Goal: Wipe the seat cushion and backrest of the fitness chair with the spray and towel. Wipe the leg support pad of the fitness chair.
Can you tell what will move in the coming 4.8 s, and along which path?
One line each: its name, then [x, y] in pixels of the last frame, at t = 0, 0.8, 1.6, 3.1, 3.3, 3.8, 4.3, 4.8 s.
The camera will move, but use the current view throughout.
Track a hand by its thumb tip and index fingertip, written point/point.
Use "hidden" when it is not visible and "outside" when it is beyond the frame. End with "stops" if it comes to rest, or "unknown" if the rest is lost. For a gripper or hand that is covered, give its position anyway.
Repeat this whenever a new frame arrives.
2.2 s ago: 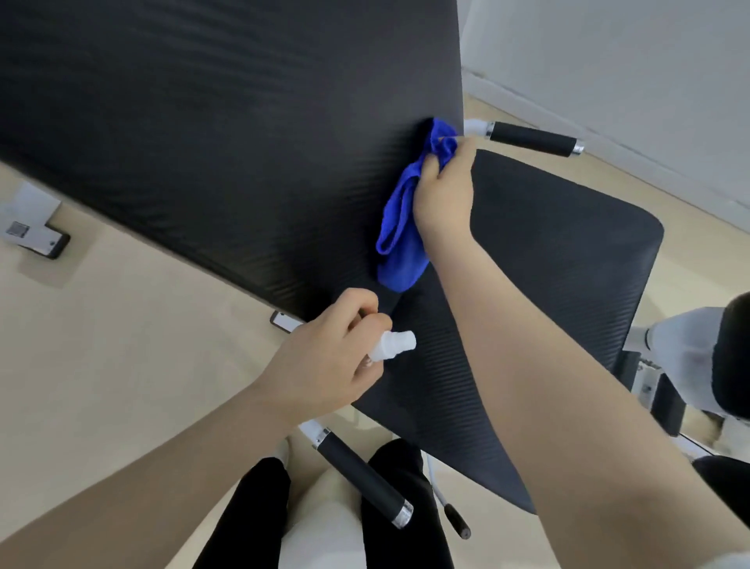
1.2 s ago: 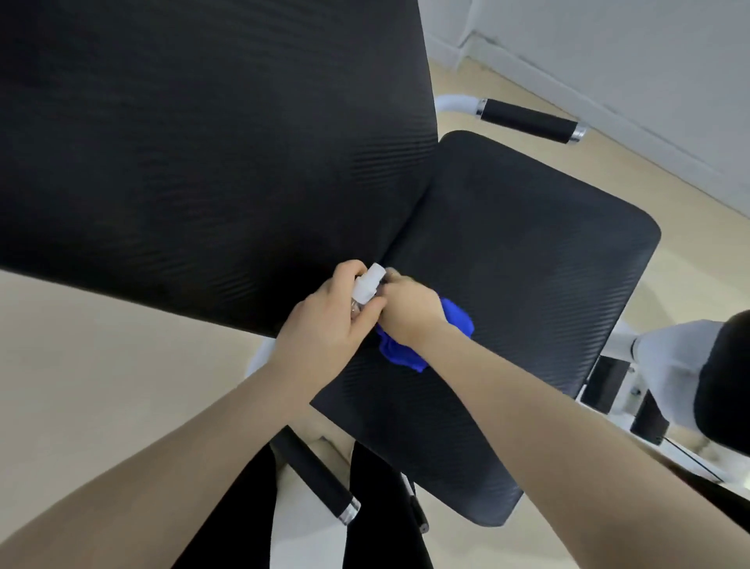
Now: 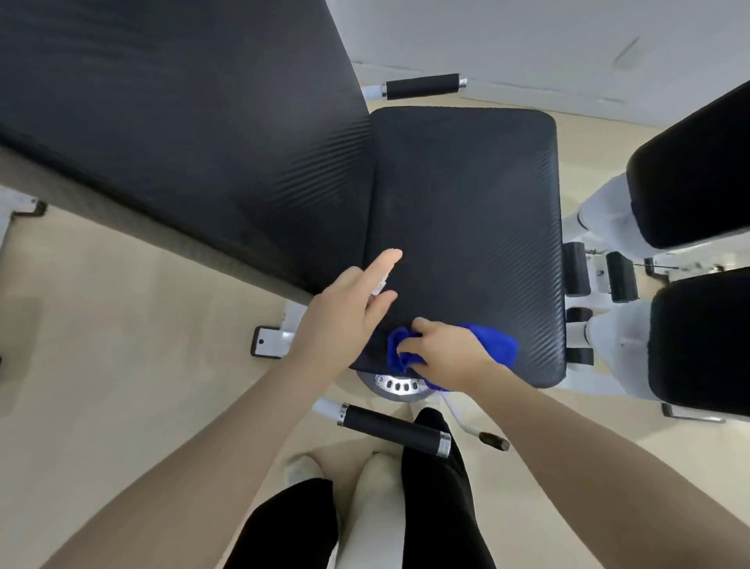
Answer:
blue towel: [469, 346] outside outside outside outside outside [743, 309] outside
small clear spray bottle: [377, 289] [673, 376] [731, 306] outside outside [658, 271] [678, 250] [665, 249]
black oval leg pad: [703, 343] outside outside outside outside outside outside outside
left hand: [390, 288]/[398, 240] [686, 376]/outside [700, 304]/outside [736, 305]/outside outside [715, 273]/[699, 260] outside/[735, 212] [737, 265]/[714, 250]
right hand: [413, 355]/[399, 342] outside outside outside outside [718, 306]/[731, 288] outside outside

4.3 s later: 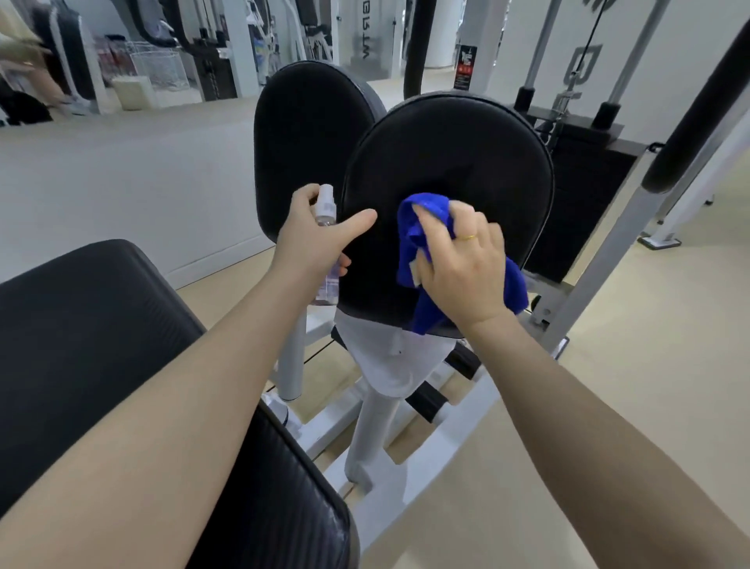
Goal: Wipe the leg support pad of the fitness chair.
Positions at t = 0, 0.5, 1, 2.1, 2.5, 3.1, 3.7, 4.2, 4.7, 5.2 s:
blue towel: [422, 246] [418, 229] [456, 187] [372, 256] [416, 276] [474, 253] [497, 214] [431, 168] [393, 272] [427, 315]
small clear spray bottle: [327, 249] [312, 256] [311, 260] [304, 269] [302, 268] [303, 268] [306, 268] [310, 271] [302, 272] [304, 266]
black oval leg pad: [443, 211] [431, 207] [429, 211] [427, 207] [419, 206] [422, 206] [423, 208] [427, 210] [427, 204] [426, 204]
left hand: [371, 206]/[326, 188] [367, 217]/[350, 225] [361, 218]/[350, 225] [351, 226]/[334, 230] [349, 224]/[331, 241] [346, 220]/[334, 237] [347, 222]/[339, 239] [351, 222]/[340, 240] [290, 208]/[331, 237] [296, 215]/[324, 238]
right hand: [430, 236]/[424, 202] [433, 207]/[416, 167] [480, 171]/[476, 113] [381, 244]/[362, 200] [436, 256]/[432, 224] [501, 243]/[509, 195] [518, 188]/[537, 134] [435, 166]/[420, 115] [352, 260]/[332, 242] [370, 335]/[346, 334]

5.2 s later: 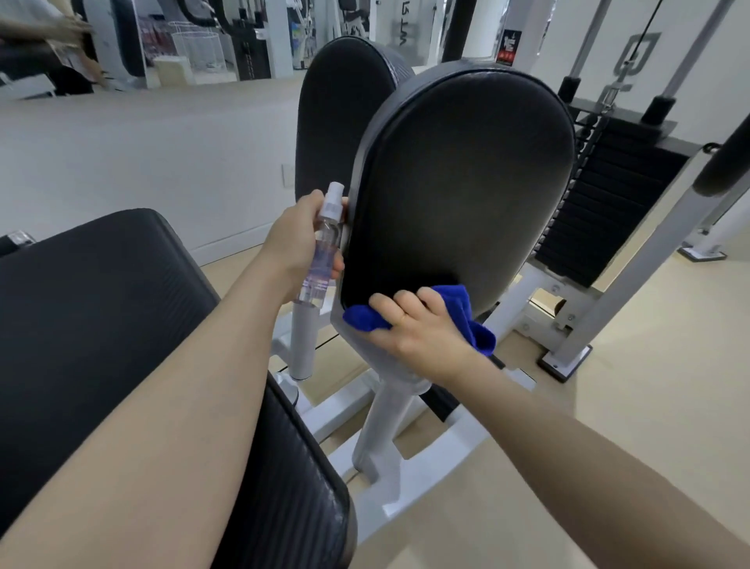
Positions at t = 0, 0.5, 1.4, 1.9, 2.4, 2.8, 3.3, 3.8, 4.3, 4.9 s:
blue towel: [445, 307] [461, 299] [477, 255] [529, 232] [519, 249] [509, 257] [520, 229] [433, 242] [428, 199] [448, 299]
black oval leg pad: [455, 190] [456, 187] [462, 192] [458, 192] [462, 193] [460, 194] [458, 196] [474, 192] [462, 191] [441, 193]
left hand: [319, 193]/[346, 219] [322, 194]/[349, 215] [378, 233]/[367, 218] [375, 228]/[356, 208] [375, 228]/[361, 209] [373, 228]/[360, 212] [375, 229]/[356, 212] [341, 188]/[366, 234] [328, 190]/[352, 224] [315, 195]/[332, 233]
right hand: [385, 323]/[361, 319] [397, 310]/[371, 308] [495, 245]/[470, 209] [545, 224]/[552, 170] [538, 240]/[531, 199] [537, 250]/[567, 204] [534, 219]/[572, 175] [393, 219]/[370, 195] [393, 164]/[374, 141] [455, 287]/[500, 245]

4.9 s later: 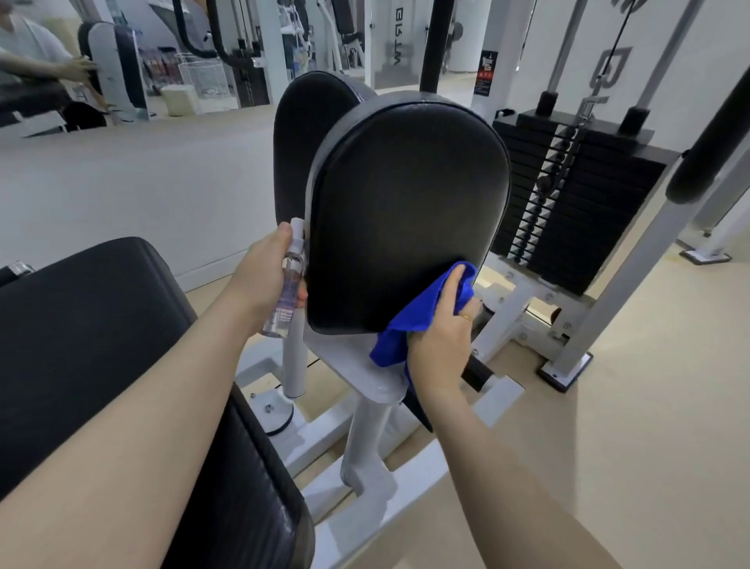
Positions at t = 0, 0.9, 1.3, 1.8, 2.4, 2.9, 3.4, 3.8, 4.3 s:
blue towel: [420, 314] [392, 304] [469, 203] [472, 179] [511, 200] [552, 227] [660, 198] [567, 141] [509, 162]
small clear spray bottle: [288, 279] [300, 268] [299, 272] [304, 264] [430, 89] [401, 115] [502, 145] [410, 211] [407, 205]
black oval leg pad: [404, 214] [420, 211] [405, 215] [402, 208] [448, 176] [463, 165] [481, 155] [485, 189] [490, 210]
left hand: [284, 220]/[304, 255] [306, 212]/[321, 249] [302, 217]/[319, 252] [320, 209]/[326, 245] [446, 83]/[440, 54] [413, 96]/[403, 107] [503, 179]/[512, 131] [436, 148]/[414, 182] [410, 147]/[406, 180]
right hand: [427, 302]/[467, 261] [407, 280]/[390, 249] [484, 190]/[521, 131] [499, 135]/[479, 104] [513, 193]/[521, 156] [561, 216]/[550, 187] [640, 182]/[613, 156] [473, 100]/[461, 107] [413, 134]/[409, 152]

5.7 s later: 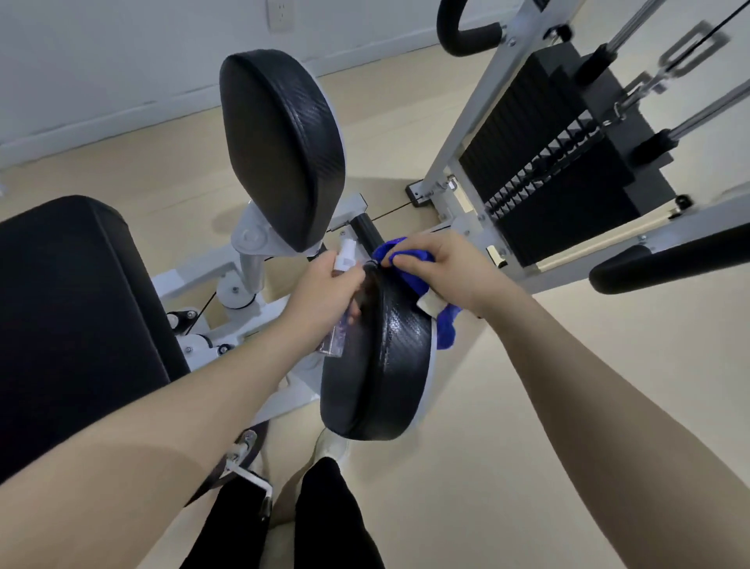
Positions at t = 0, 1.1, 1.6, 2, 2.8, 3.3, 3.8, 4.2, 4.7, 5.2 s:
blue towel: [428, 287] [404, 339] [401, 351] [397, 404] [419, 324] [412, 356] [406, 386] [400, 336] [252, 332] [257, 206]
small clear spray bottle: [339, 299] [337, 301] [322, 276] [359, 325] [375, 334] [377, 342] [378, 363] [348, 332] [259, 228] [195, 154]
black oval leg pad: [377, 352] [350, 276] [363, 302] [382, 323] [340, 263] [345, 269] [358, 289] [368, 319] [393, 338] [393, 338]
left hand: [358, 269]/[358, 274] [351, 307]/[356, 237] [347, 284]/[342, 230] [378, 346]/[404, 279] [370, 340]/[407, 294] [376, 337]/[408, 296] [379, 360]/[422, 327] [363, 335]/[372, 317] [173, 255]/[172, 203] [200, 159]/[204, 118]
right hand: [394, 259]/[380, 265] [441, 293]/[455, 282] [436, 289]/[433, 273] [470, 374]/[467, 364] [447, 296]/[445, 287] unknown

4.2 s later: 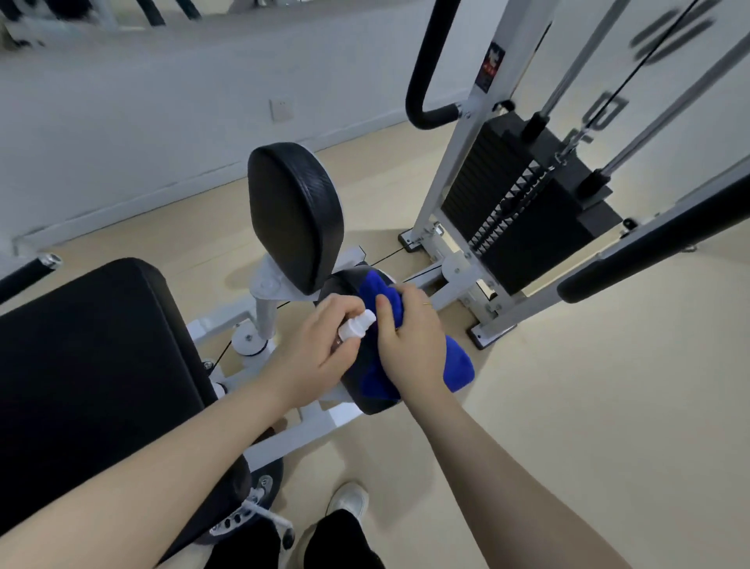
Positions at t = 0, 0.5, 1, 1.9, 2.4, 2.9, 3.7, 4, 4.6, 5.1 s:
blue towel: [393, 334] [276, 344] [276, 249] [277, 208] [268, 171] [292, 154] [246, 186] [261, 219] [296, 227] [285, 250]
small clear spray bottle: [352, 328] [278, 263] [226, 216] [258, 251] [224, 185] [200, 183] [176, 188] [176, 191] stops
black oval leg pad: [369, 340] [239, 236] stops
black oval leg pad: [295, 217] [295, 217] [295, 217] [283, 209] [270, 198] [259, 193] [244, 187] [255, 187] [265, 191] [266, 194]
left hand: [362, 330]/[368, 316] [217, 286]/[220, 248] [230, 220]/[233, 191] [265, 252]/[256, 228] [237, 186]/[216, 151] [232, 178]/[233, 149] [209, 187]/[203, 163] [206, 189]/[199, 166] [205, 191]/[196, 164] [210, 196]/[194, 167]
right hand: [380, 296]/[381, 294] [260, 296]/[274, 310] [287, 207]/[285, 222] [279, 212]/[275, 191] [285, 166]/[264, 153] [311, 147]/[297, 120] [263, 177]/[270, 168] [286, 200]/[289, 185] [313, 222]/[322, 202] [299, 242]/[310, 231]

